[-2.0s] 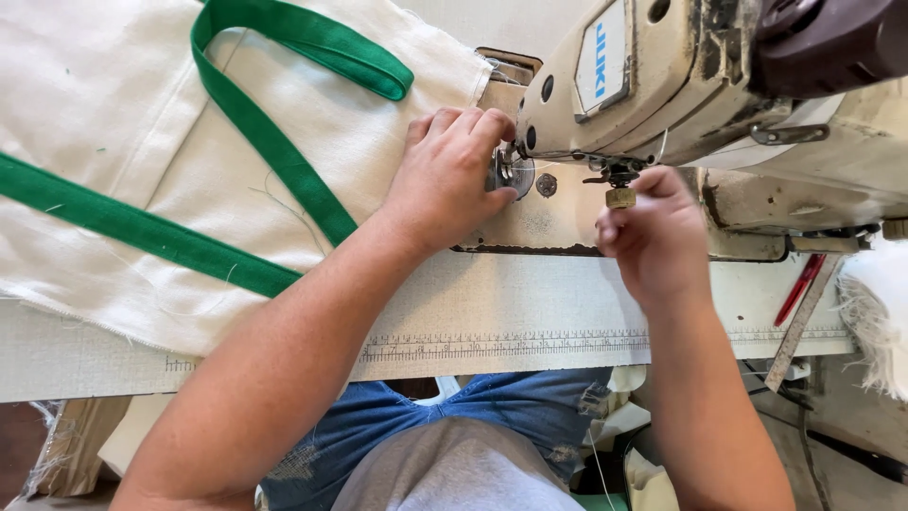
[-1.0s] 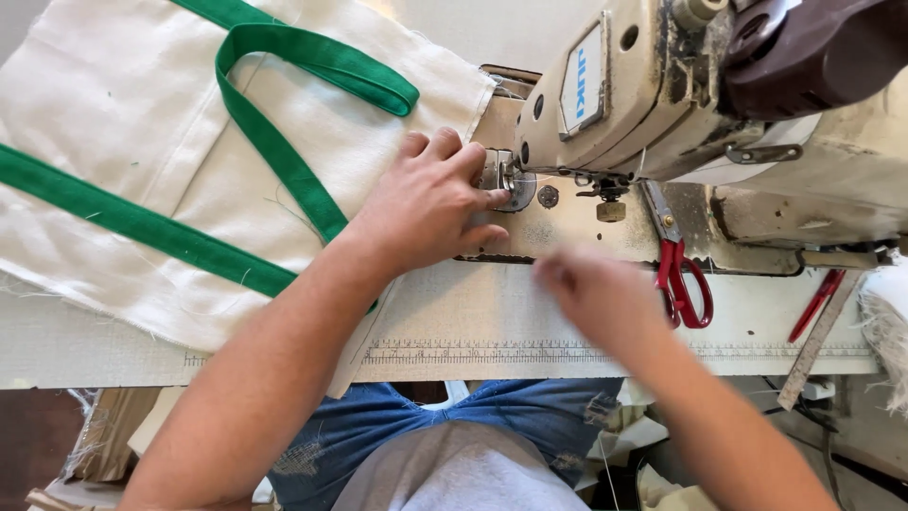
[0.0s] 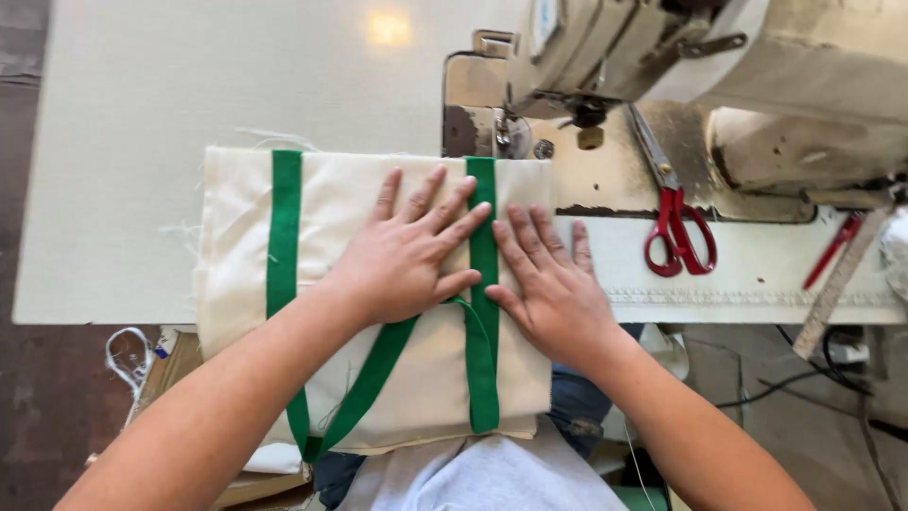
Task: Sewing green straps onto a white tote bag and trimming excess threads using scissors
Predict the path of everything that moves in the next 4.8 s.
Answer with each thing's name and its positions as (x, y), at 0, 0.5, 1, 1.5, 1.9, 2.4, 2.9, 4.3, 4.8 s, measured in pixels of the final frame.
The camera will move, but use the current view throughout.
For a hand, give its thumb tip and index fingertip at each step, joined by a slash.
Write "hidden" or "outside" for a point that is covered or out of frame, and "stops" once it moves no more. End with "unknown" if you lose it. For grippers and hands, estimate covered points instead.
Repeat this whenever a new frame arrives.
white tote bag with green straps: (376, 295) (394, 267) (395, 258) (394, 258) (395, 258) (398, 247) stops
left hand: (481, 280)/(487, 206) (499, 244)/(503, 170) (506, 236)/(508, 162) (514, 245)/(510, 168) (513, 240)/(513, 167) (496, 332)/(509, 248) (485, 179)/(481, 131) (493, 250)/(507, 247) (520, 342)/(514, 348)
right hand: (487, 291)/(494, 224) (504, 223)/(510, 158) (507, 212)/(515, 147) (552, 218)/(564, 156) (761, 208)/(797, 187) (603, 273)/(601, 245) (543, 286)/(542, 256) (570, 308)/(545, 287) (604, 415)/(439, 320)

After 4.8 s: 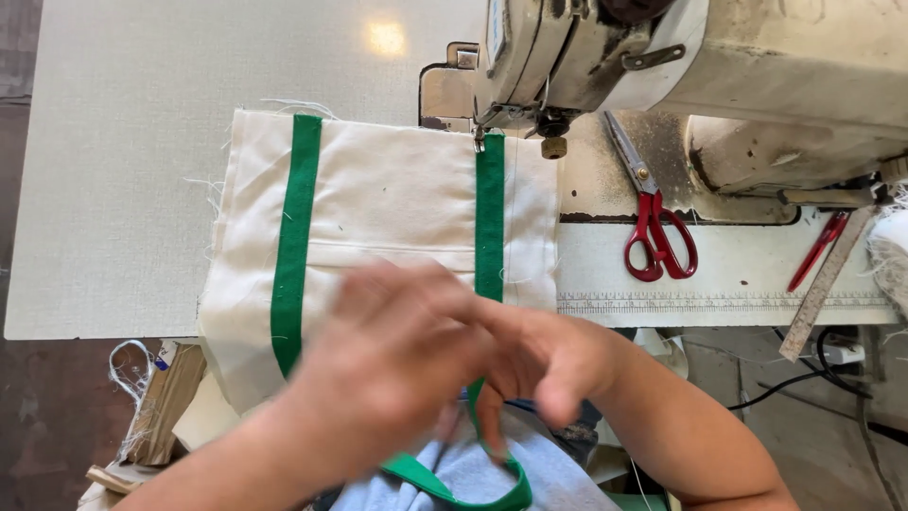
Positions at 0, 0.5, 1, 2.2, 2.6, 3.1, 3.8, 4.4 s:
red-handled scissors: (648, 196) (648, 196) (648, 196) (648, 196) (648, 196) (659, 188) (576, 318) (653, 192)
left hand: (482, 338)/(478, 344) (477, 291)/(458, 299) (467, 113)/(468, 110) (473, 321)/(473, 325) (508, 258)/(512, 264) (493, 270)/(490, 280) (488, 175)/(477, 179) (473, 122)/(470, 128)
right hand: (556, 407)/(407, 320) (487, 297)/(488, 284) (504, 136)/(506, 140) (491, 193)/(474, 202) (674, 362)/(659, 363) (657, 235)/(667, 226) (581, 382)/(579, 378) (639, 213)/(658, 198)

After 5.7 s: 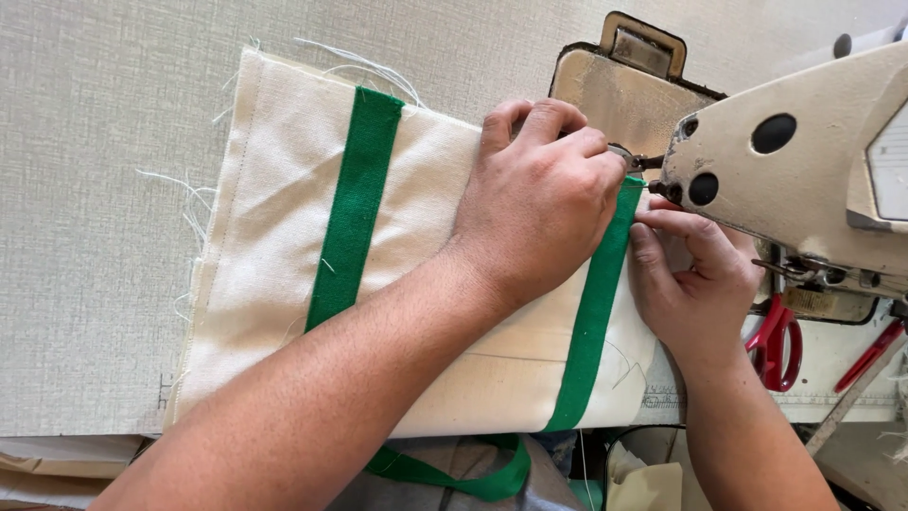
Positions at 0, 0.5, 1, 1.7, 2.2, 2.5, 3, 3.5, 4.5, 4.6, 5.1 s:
white tote bag with green straps: (418, 277) (418, 277) (418, 277) (418, 277) (418, 277) (418, 277) (418, 277) (418, 277) (426, 297) stops
left hand: (613, 176)/(605, 183) (609, 177)/(603, 184) (602, 178)/(603, 184) (599, 178)/(600, 184) (599, 177)/(600, 183) (597, 177)/(600, 183) (606, 179)/(603, 186) (614, 212)/(623, 156) (602, 292)/(621, 236) (601, 298)/(624, 235) (605, 320)/(622, 233)
right hand: (639, 223)/(645, 216) (639, 223)/(646, 218) (639, 223)/(645, 218) (640, 222)/(645, 217) (640, 221)/(645, 221) (639, 221)/(645, 218) (633, 196)/(642, 187) (827, 219)/(819, 191) (663, 236)/(664, 241) (697, 194)/(694, 213) (902, 297)/(886, 303)

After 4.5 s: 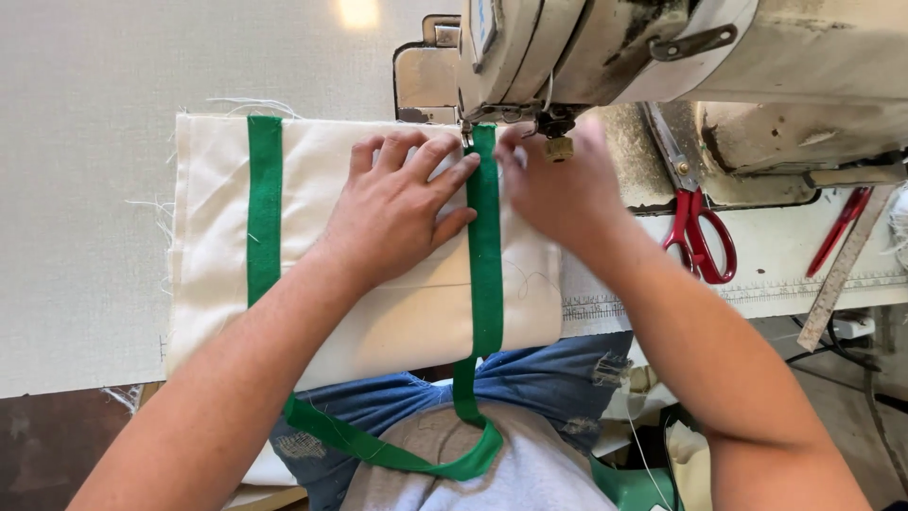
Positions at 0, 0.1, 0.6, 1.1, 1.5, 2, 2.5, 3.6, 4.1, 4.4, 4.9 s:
white tote bag with green straps: (369, 267) (366, 268) (371, 273) (369, 257) (365, 256) (366, 248) (362, 243) (363, 247) (362, 251) (358, 240) (358, 199)
left hand: (473, 211)/(468, 162) (473, 216)/(470, 160) (481, 232)/(475, 162) (482, 231)/(475, 159) (468, 235)/(463, 167) (466, 250)/(462, 183) (467, 266)/(462, 174) (475, 290)/(454, 240) (456, 305)/(468, 258) (453, 286)/(468, 234) (448, 236)/(463, 181)
right hand: (504, 153)/(508, 158) (523, 115)/(529, 130) (726, 140)/(716, 150) (779, 192)/(813, 167) (545, 297)/(538, 264) (485, 326)/(486, 264) (485, 332)/(483, 262) (487, 337)/(492, 261) (486, 338)/(489, 260) (485, 313)/(487, 235) (482, 263)/(484, 185)

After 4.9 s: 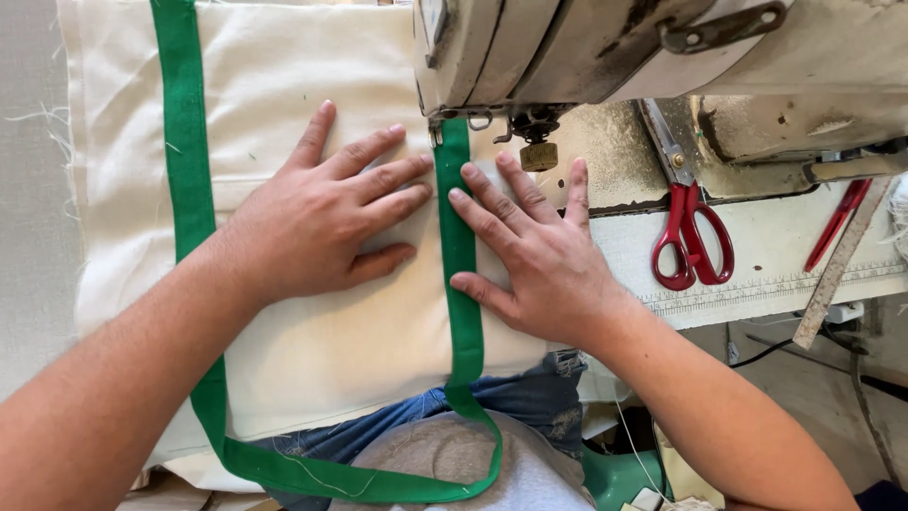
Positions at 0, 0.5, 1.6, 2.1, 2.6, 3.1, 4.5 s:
white tote bag with green straps: (312, 206) (313, 170) (298, 144) (290, 164) (74, 131) (67, 130) (52, 226)
left hand: (411, 253)/(427, 188) (447, 194)/(424, 127) (468, 162)/(413, 60) (489, 166)/(395, 86) (311, 148)/(206, 29) (239, 119)/(245, 95) (265, 401)/(194, 261)
right hand: (452, 281)/(450, 192) (472, 255)/(475, 162) unknown

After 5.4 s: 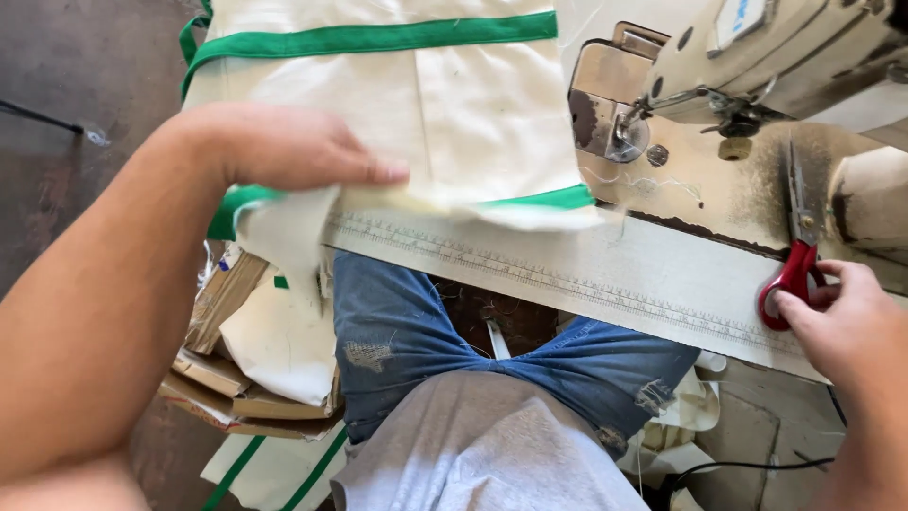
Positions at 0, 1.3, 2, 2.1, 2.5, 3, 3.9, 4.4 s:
white tote bag with green straps: (390, 106) (368, 146) (354, 85) (366, 85) (372, 149) (354, 162) (379, 92) (71, 103)
red-handled scissors: (803, 244) (565, 308) (788, 217) (784, 229) (553, 317) (545, 259) (814, 168) hidden
left hand: (410, 171)/(379, 184) (494, 253)/(495, 161) (524, 93)/(511, 12) (550, 125)/(525, 35) (525, 154)/(506, 72) (504, 205)/(482, 120) (400, 284)/(460, 209) outside
right hand: (782, 294)/(818, 266) (557, 357)/(566, 378) (750, 253)/(778, 283) (742, 261)/(754, 298) (568, 362)/(549, 390) (551, 292)/(535, 332) (642, 152)/(666, 148) (688, 120)/(715, 119)

